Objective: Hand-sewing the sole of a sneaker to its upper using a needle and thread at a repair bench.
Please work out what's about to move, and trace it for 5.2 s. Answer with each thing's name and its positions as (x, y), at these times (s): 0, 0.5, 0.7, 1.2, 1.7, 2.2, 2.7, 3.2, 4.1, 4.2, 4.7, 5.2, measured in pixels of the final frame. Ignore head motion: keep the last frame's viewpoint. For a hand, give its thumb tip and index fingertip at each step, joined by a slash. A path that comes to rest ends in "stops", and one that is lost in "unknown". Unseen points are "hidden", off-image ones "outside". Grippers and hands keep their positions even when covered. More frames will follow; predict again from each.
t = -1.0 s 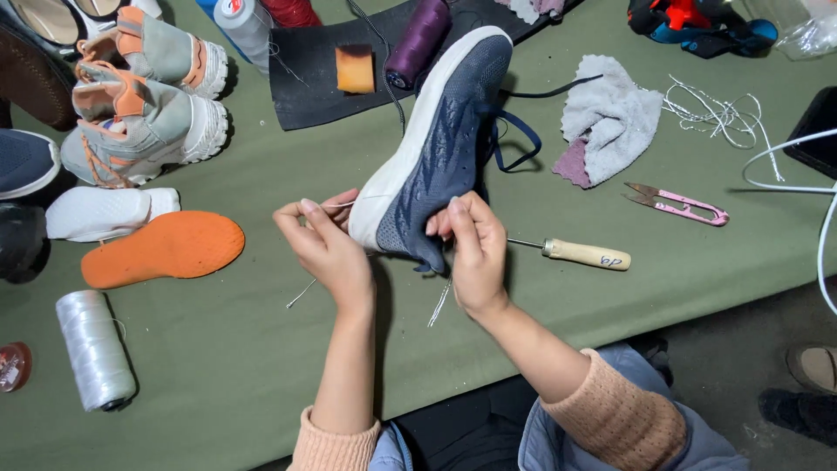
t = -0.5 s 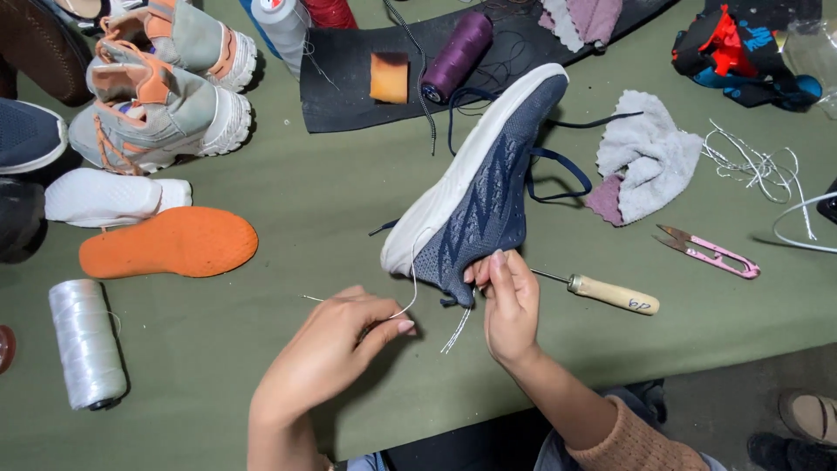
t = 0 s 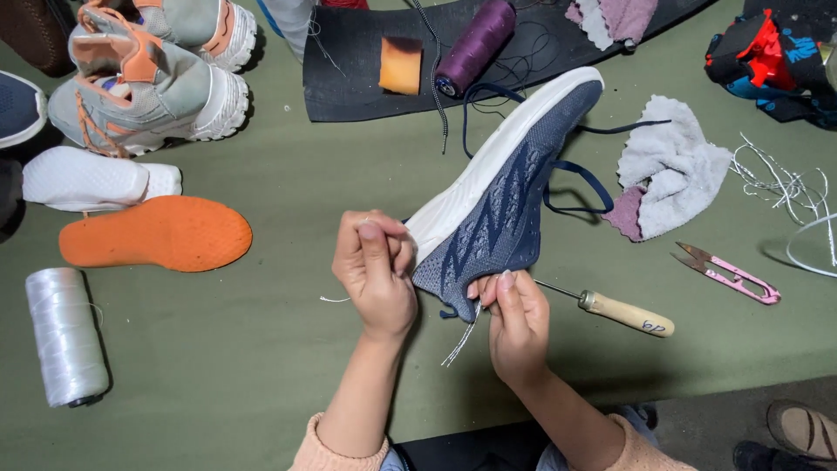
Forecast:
navy sneaker with white sole: (497, 196) (501, 202) (501, 199) (504, 202) (507, 211) (494, 197) (497, 189) (474, 144) (464, 145) (465, 145) (477, 162) (481, 201)
length of white sewing thread: (392, 268) (388, 264) (386, 265) (391, 268) (390, 265) (336, 327) (311, 344) (424, 222) (407, 225) (407, 224) (435, 266) (313, 334)
left hand: (367, 225)/(399, 239) (323, 217)/(357, 235) (313, 217)/(350, 233) (319, 220)/(357, 237) (326, 215)/(361, 227) (257, 429)/(264, 428) (473, 303)/(437, 245) (393, 204)/(385, 182) (372, 171)/(378, 177) (372, 171)/(376, 179) (388, 195)/(387, 204) (583, 452)/(590, 416)
right hand: (506, 278)/(485, 305) (502, 282)/(484, 310) (505, 286)/(489, 316) (489, 288)/(475, 313) (472, 287)/(473, 316) (481, 284)/(472, 311) (483, 280)/(476, 308) (449, 255)/(442, 289) (447, 250)/(435, 282) (449, 249)/(436, 282) (454, 265)/(453, 300) (532, 315)/(518, 305)

